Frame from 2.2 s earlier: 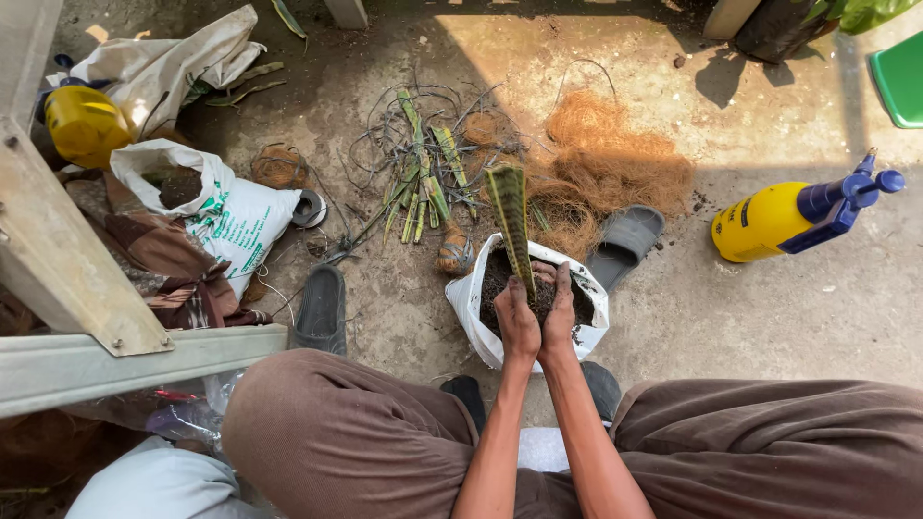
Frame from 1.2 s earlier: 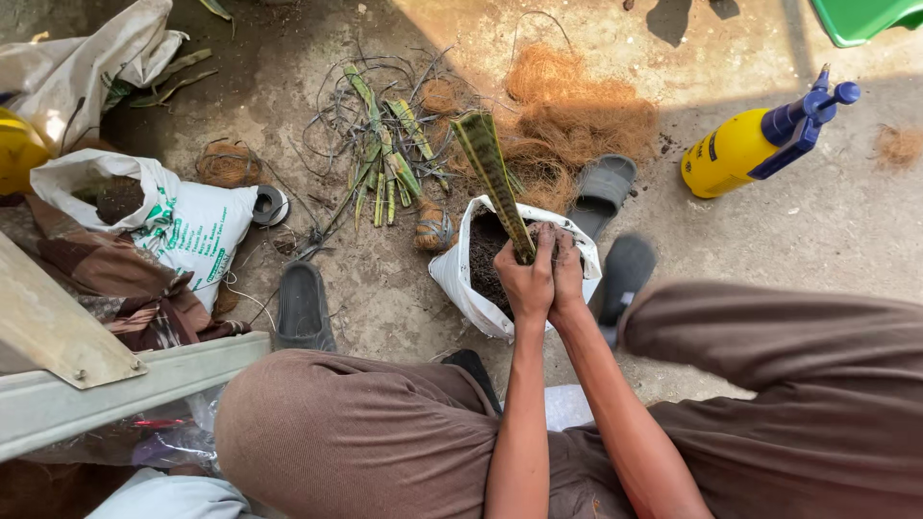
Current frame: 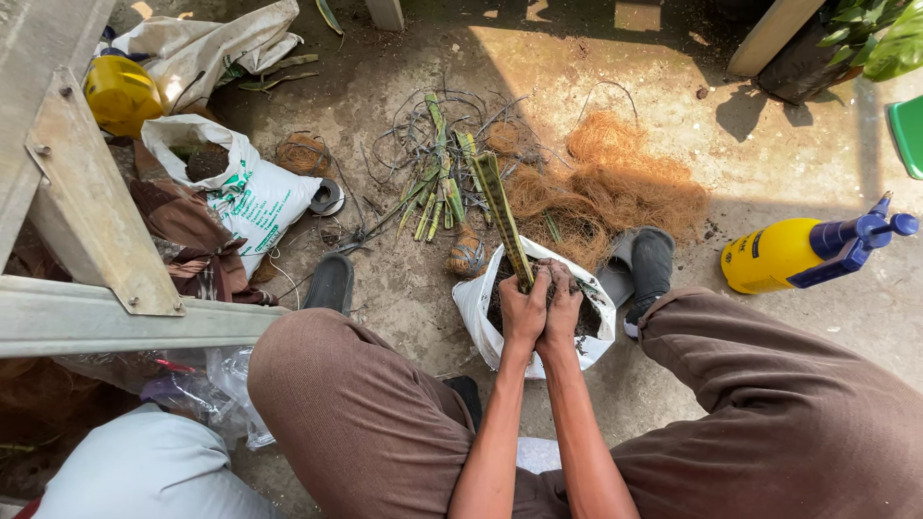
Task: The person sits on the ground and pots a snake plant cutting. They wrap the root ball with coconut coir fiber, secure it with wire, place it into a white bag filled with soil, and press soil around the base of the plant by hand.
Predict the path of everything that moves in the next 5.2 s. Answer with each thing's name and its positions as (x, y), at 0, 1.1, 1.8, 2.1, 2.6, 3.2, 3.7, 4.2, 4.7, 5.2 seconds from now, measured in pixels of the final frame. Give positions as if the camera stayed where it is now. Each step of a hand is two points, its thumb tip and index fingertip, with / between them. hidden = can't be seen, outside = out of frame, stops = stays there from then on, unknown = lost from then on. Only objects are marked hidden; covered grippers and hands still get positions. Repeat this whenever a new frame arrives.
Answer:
left hand: (548, 262)/(552, 266) (564, 262)/(566, 266) (561, 263)/(565, 251) (560, 269)/(558, 248) (554, 271)/(555, 247) (569, 270)/(569, 244) (566, 273)/(551, 232) (580, 277)/(578, 266) (554, 266)/(555, 265) (566, 278)/(573, 276)
right hand: (560, 262)/(544, 260) (576, 262)/(545, 260) (578, 264)/(562, 241) (568, 269)/(549, 260) (564, 271)/(547, 267) (573, 267)/(553, 271) (579, 262)/(550, 253) (583, 269)/(576, 248) (582, 283)/(556, 255) (574, 267)/(558, 274)

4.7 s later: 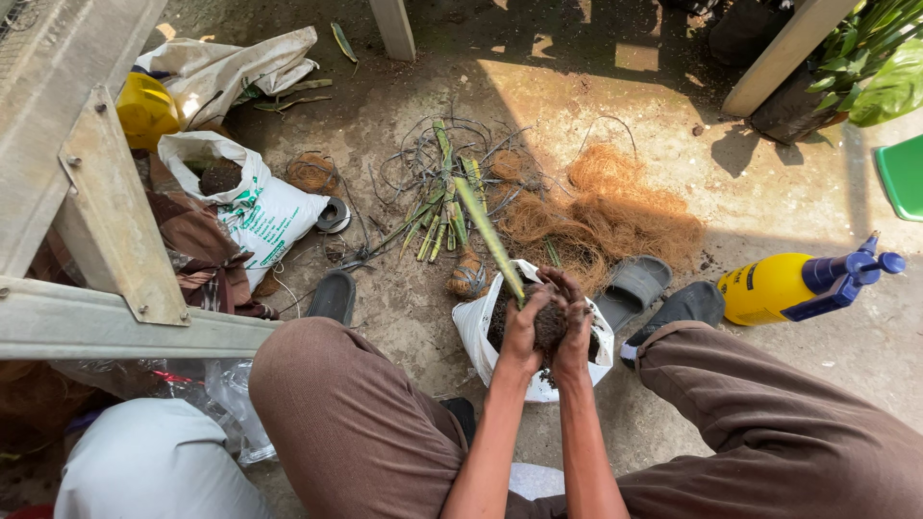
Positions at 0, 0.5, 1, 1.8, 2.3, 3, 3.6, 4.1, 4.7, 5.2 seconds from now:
left hand: (553, 290)/(555, 290) (565, 303)/(572, 301) (568, 305)/(570, 308) (548, 285)/(555, 263) (513, 276)/(549, 257) (498, 276)/(533, 288) (557, 291)/(557, 290) (558, 288)/(563, 288) (548, 285)/(549, 291) (553, 285)/(551, 291)
right hand: (580, 308)/(556, 280) (573, 292)/(556, 299) (570, 292)/(558, 301) (556, 286)/(555, 264) (554, 288)/(544, 287) (552, 287)/(560, 259) (566, 283)/(535, 288) (573, 283)/(541, 285) (542, 307)/(535, 291) (517, 301)/(519, 297)

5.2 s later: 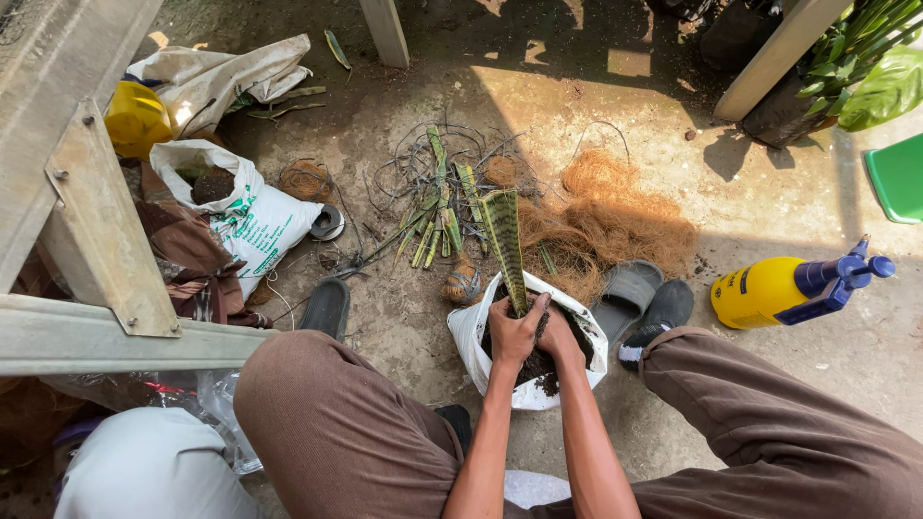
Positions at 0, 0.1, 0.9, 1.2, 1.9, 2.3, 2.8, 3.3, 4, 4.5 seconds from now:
left hand: (548, 291)/(546, 298) (548, 292)/(544, 300) (545, 289)/(544, 293) (546, 290)/(544, 295) (545, 292)/(544, 298) (535, 291)/(536, 298) (539, 289)/(539, 296) (501, 278)/(533, 296) (513, 281)/(537, 292) (525, 290)/(545, 294)
right hand: (512, 307)/(514, 303) (506, 307)/(511, 291) (493, 313)/(501, 294) (496, 302)/(497, 279) (506, 302)/(504, 284) (535, 314)/(522, 287) (539, 313)/(531, 295) (542, 293)/(537, 303) (541, 305)/(539, 293) (548, 306)/(542, 285)

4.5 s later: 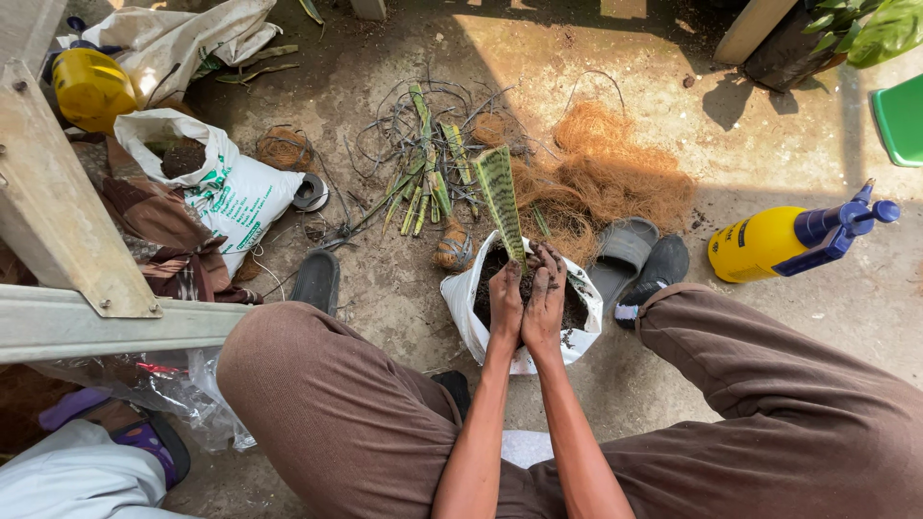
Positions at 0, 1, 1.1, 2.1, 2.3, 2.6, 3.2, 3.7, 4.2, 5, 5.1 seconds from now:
snake plant cutting with soil root ball: (516, 254) (513, 264) (519, 257) (539, 261) (540, 258) (531, 262) (568, 252) (518, 257) (513, 259) (531, 266) (533, 264)
left hand: (517, 252)/(538, 256) (539, 267)/(544, 275) (523, 261)/(548, 271) (521, 255)/(525, 226) (521, 258)/(523, 230) (520, 257)/(544, 249) (510, 250)/(522, 243) (538, 259)/(545, 258) (542, 265)/(548, 264) (564, 278)/(566, 273) (567, 278)/(566, 278)
right hand: (541, 268)/(535, 247) (542, 262)/(538, 244) (551, 260)/(536, 248) (553, 267)/(526, 269) (537, 268)/(522, 277) (517, 280)/(515, 270) (545, 269)/(549, 267) (549, 269)/(547, 244) (549, 280)/(536, 252) (576, 268)/(546, 262) (570, 268)/(547, 266)

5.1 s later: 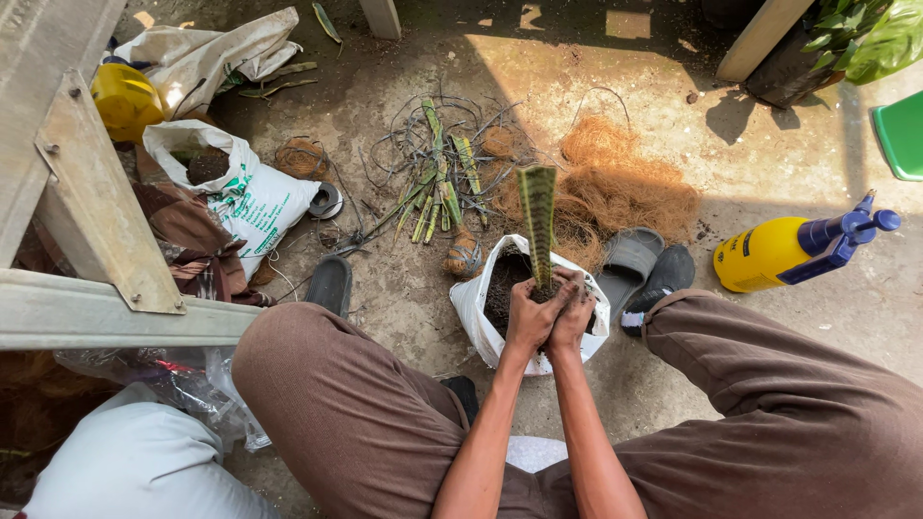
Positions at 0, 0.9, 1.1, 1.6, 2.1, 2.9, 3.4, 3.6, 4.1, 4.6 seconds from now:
snake plant cutting with soil root ball: (541, 271) (520, 272) (523, 265) (541, 270) (544, 268) (520, 272) (516, 274) (511, 276) (526, 272) (510, 269)
left hand: (574, 284)/(573, 285) (549, 267)/(554, 260) (533, 272)/(547, 250) (526, 264)/(553, 253) (506, 256)/(534, 247) (553, 276)/(557, 279) (547, 271)/(546, 261) (544, 274)/(537, 248) (568, 285)/(564, 282) (548, 271)/(547, 272)
right hand: (577, 275)/(554, 274) (561, 270)/(549, 250) (560, 275)/(544, 259) (559, 277)/(548, 271) (561, 278)/(549, 276) (568, 273)/(553, 256) (557, 274)/(544, 254) (568, 274)/(548, 250) (583, 274)/(564, 257) (577, 270)/(542, 254)

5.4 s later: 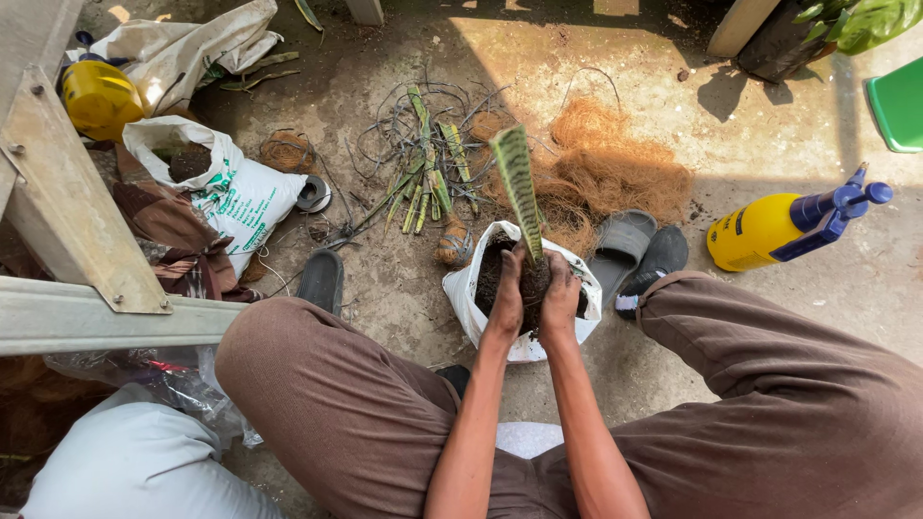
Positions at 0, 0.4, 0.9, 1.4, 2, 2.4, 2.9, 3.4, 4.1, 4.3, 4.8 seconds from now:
snake plant cutting with soil root ball: (534, 248) (521, 248) (523, 256) (520, 258) (520, 256) (517, 258) (532, 257) (516, 256) (517, 257) (520, 257) (507, 255)
left hand: (504, 255)/(538, 231) (524, 258)/(534, 227) (542, 270)/(553, 263) (540, 260)/(546, 270) (540, 262)/(545, 254) (538, 263)/(544, 253) (561, 269)/(560, 264) (542, 262)/(545, 263) (546, 267)/(552, 266) (550, 269)/(555, 270) (533, 257)/(534, 260)
right hand: (557, 256)/(535, 256) (546, 266)/(522, 258) (554, 262)/(545, 243) (543, 273)/(537, 250) (557, 265)/(531, 255) (558, 265)/(533, 258) (571, 268)/(544, 259) (562, 259)/(537, 259) (563, 265)/(540, 267) stops

